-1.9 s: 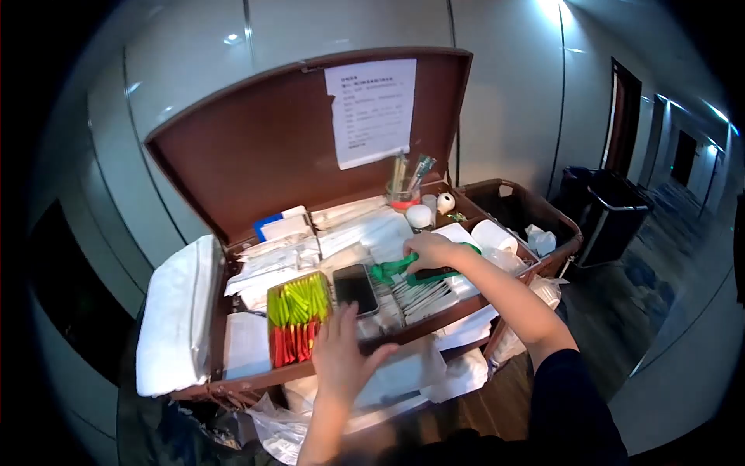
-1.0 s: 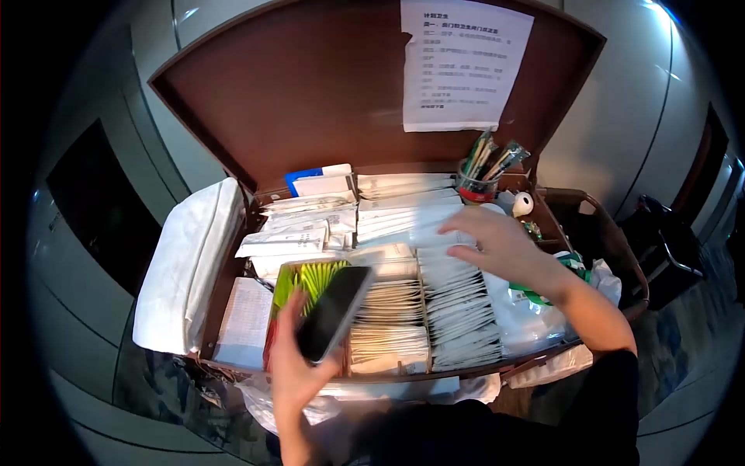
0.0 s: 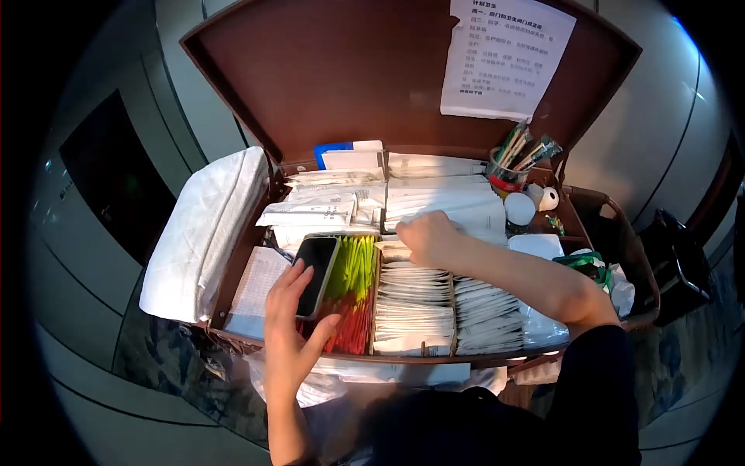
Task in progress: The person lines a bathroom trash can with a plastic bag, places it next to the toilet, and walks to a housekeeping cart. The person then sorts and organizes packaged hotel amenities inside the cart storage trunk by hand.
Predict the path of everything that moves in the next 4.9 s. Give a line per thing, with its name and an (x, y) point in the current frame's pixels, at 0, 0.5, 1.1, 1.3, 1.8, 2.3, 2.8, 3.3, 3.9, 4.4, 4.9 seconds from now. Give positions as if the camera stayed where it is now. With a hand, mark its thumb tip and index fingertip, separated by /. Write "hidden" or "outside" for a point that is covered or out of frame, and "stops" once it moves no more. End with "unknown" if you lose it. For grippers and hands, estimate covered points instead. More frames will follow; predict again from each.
bunch of white nursing bag packets: (395, 249) (394, 189) (399, 221) (407, 222) (414, 208) (400, 209) (397, 205) (371, 188) (380, 193) (420, 214) (405, 204)
single white nursing bag packet: hidden hidden hidden hidden hidden (445, 205) (489, 183) (492, 208) (471, 235) hidden hidden
left hand: (333, 315)/(309, 272) (320, 258)/(382, 264) (384, 219)/(390, 215) (404, 220)/(401, 210) (397, 209)/(404, 203) (406, 219)/(402, 203) (390, 214)/(383, 198) (363, 200)/(358, 190) (372, 206)/(367, 197) (418, 232)/(409, 212) (410, 227)/(404, 210)
right hand: (420, 249)/(414, 232) (427, 207)/(426, 177) (464, 225)/(441, 190) (429, 240)/(449, 207) (445, 210)/(450, 192) (455, 205)/(446, 195) (496, 188)/(485, 178) (514, 211)/(510, 201) (488, 249)/(490, 245) (464, 226)/(477, 222) (470, 231)/(468, 223)

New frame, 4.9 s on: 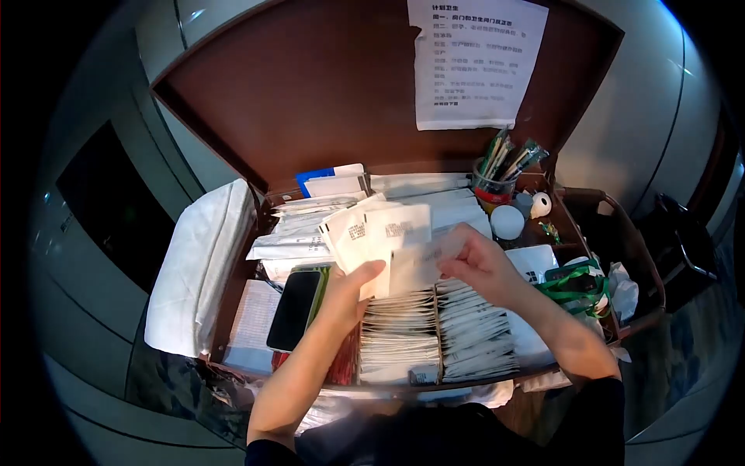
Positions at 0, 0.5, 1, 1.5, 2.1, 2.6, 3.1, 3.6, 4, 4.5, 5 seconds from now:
bunch of white nursing bag packets: (372, 241) (350, 228) (385, 249) (408, 257) (388, 251) (383, 251) (393, 247) (386, 238) (382, 245) (406, 251) (466, 240)
left hand: (382, 262)/(378, 242) (359, 251)/(353, 230) (384, 275)/(374, 242) (381, 256)/(385, 250) (385, 262)/(382, 246) (380, 260)/(387, 247) (396, 273)/(389, 246) (386, 268)/(376, 240) (392, 267)/(381, 244) (413, 277)/(402, 248) (388, 272)/(386, 252)
right hand: (444, 262)/(442, 253) (453, 284)/(469, 289) (439, 262)/(446, 227) (470, 266)/(467, 265) (431, 288)/(417, 256) (442, 274)/(427, 255) (437, 264)/(431, 243) (431, 266)/(431, 271) (433, 266)/(443, 266) (422, 260)/(439, 228) (479, 223)/(456, 215)

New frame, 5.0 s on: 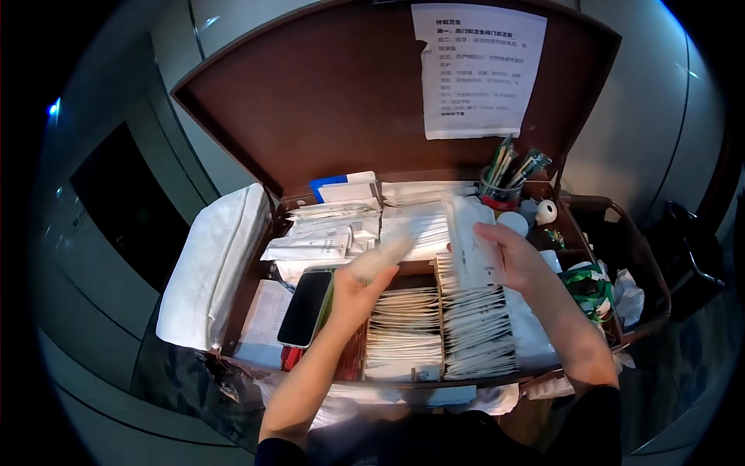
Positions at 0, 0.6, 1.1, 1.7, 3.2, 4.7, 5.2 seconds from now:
bunch of white nursing bag packets: (468, 242) (431, 269) (441, 270) (431, 272) (429, 251) (503, 202) (490, 217)
left hand: (394, 271)/(393, 252) (377, 263)/(356, 211) (387, 273)/(393, 271) (338, 241)/(335, 243) (398, 261)/(395, 250) (396, 258)/(386, 253) (377, 244)/(389, 237)
right hand: (480, 226)/(460, 219) (447, 274)/(437, 251) (457, 262)/(443, 248) (454, 265)/(443, 251) (452, 252)/(448, 236) (523, 190)/(516, 182) (512, 198)/(497, 191)

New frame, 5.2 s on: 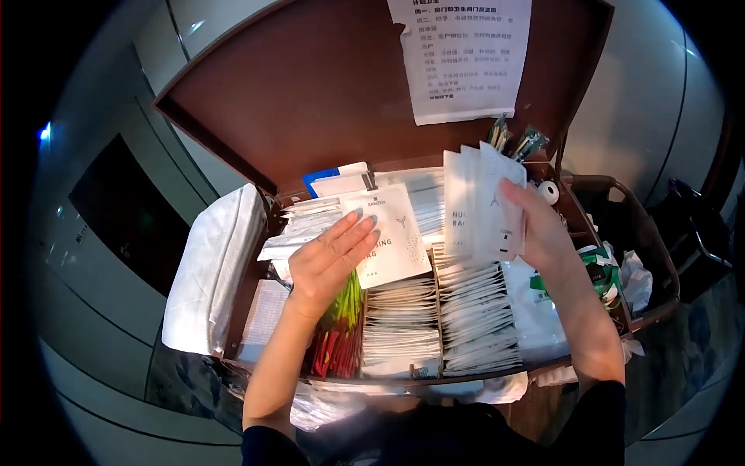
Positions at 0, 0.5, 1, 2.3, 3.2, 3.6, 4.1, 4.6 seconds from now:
bunch of white nursing bag packets: (483, 204) (504, 193) (579, 147) (453, 244) (452, 262) (461, 278) hidden hidden
left hand: (361, 240)/(373, 233) (462, 201)/(484, 187) (488, 305)/(472, 240) (513, 320)/(469, 263) (461, 295)/(425, 238) (463, 292)/(437, 242) (321, 275)/(324, 264) (298, 285)/(307, 280)
right hand: (505, 182)/(489, 175) (517, 171)/(498, 161) (617, 142)/(597, 123) (457, 251)/(434, 227) (458, 273)/(450, 239) (458, 295)/(453, 246) (398, 296)/(397, 282) (395, 291)/(387, 275)

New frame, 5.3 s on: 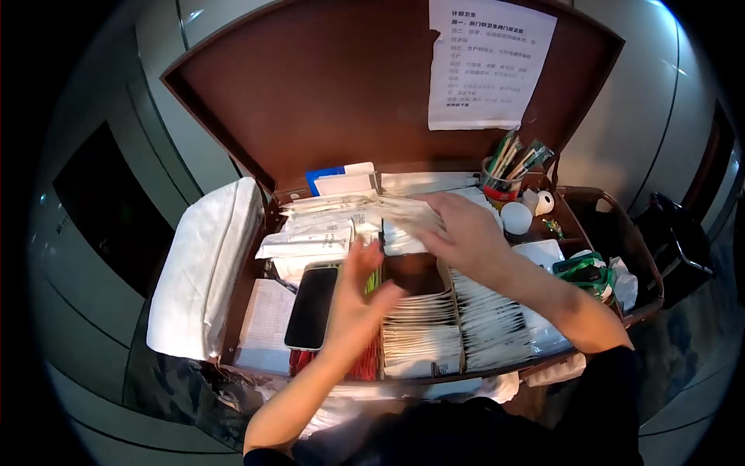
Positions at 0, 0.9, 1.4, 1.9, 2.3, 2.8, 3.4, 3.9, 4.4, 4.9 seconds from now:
second bunch of white nursing bag packets: (398, 214) (425, 226) (490, 193) (467, 205) (448, 266) (457, 231) (460, 238) (449, 238) (454, 233) (476, 219)
bunch of white shower cap packets: hidden (377, 223) (393, 228) (392, 234) (406, 251) (392, 237) (401, 226) (424, 240) (392, 224) (393, 228)
left hand: (390, 274)/(367, 242) (413, 240)/(412, 220) (409, 235)/(407, 219) (409, 238)/(407, 225) (435, 264)/(430, 248) (404, 233)/(418, 232) (421, 236)/(404, 214) (446, 268)/(422, 214) (406, 226)/(420, 215) (398, 227)/(399, 219)
right hand: (421, 237)/(417, 206) (451, 232)/(447, 226) (506, 196)/(498, 185) (503, 204)/(491, 186) (458, 253)/(442, 234) (474, 221)/(469, 206) (456, 225)/(458, 203) (445, 233)/(443, 227) (486, 208)/(470, 206) (503, 198)/(489, 189)

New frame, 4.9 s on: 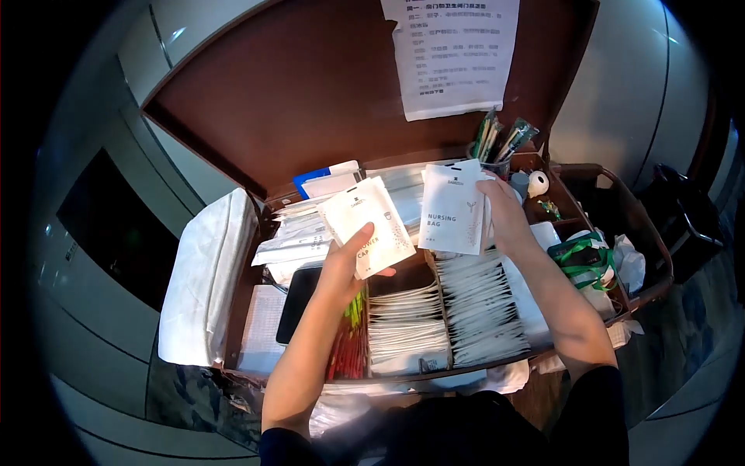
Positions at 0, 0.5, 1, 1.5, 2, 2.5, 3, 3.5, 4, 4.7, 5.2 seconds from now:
second bunch of white nursing bag packets: (454, 209) (449, 216) (471, 233) (498, 241) (485, 276) (485, 275) (475, 297) (471, 306) (470, 309) hidden hidden
bunch of white shower cap packets: (367, 226) (374, 225) (414, 240) (480, 356) (493, 366) (493, 366) (492, 370) (480, 384) (484, 399) (379, 239) (383, 225)
single white shower cap packet: hidden hidden hidden hidden hidden hidden hidden hidden hidden (438, 206) (487, 178)
left hand: (369, 225)/(375, 216) (385, 233)/(376, 220) (413, 248)/(417, 238) (459, 359)/(467, 339) (480, 362)/(476, 348) (478, 364)/(484, 348) (473, 371)/(475, 356) (447, 390)/(454, 373) (462, 390)/(461, 379) (364, 230)/(386, 235) (377, 227)/(390, 234)
right hand: (480, 183)/(466, 176) (473, 186)/(458, 183) (450, 201)/(440, 196) (505, 253)/(497, 225) (491, 289)/(483, 264) (492, 290)/(478, 259) (490, 299)/(481, 284) (485, 307)/(480, 295) (483, 314)/(476, 306) (444, 204)/(438, 197) (499, 167)/(483, 164)

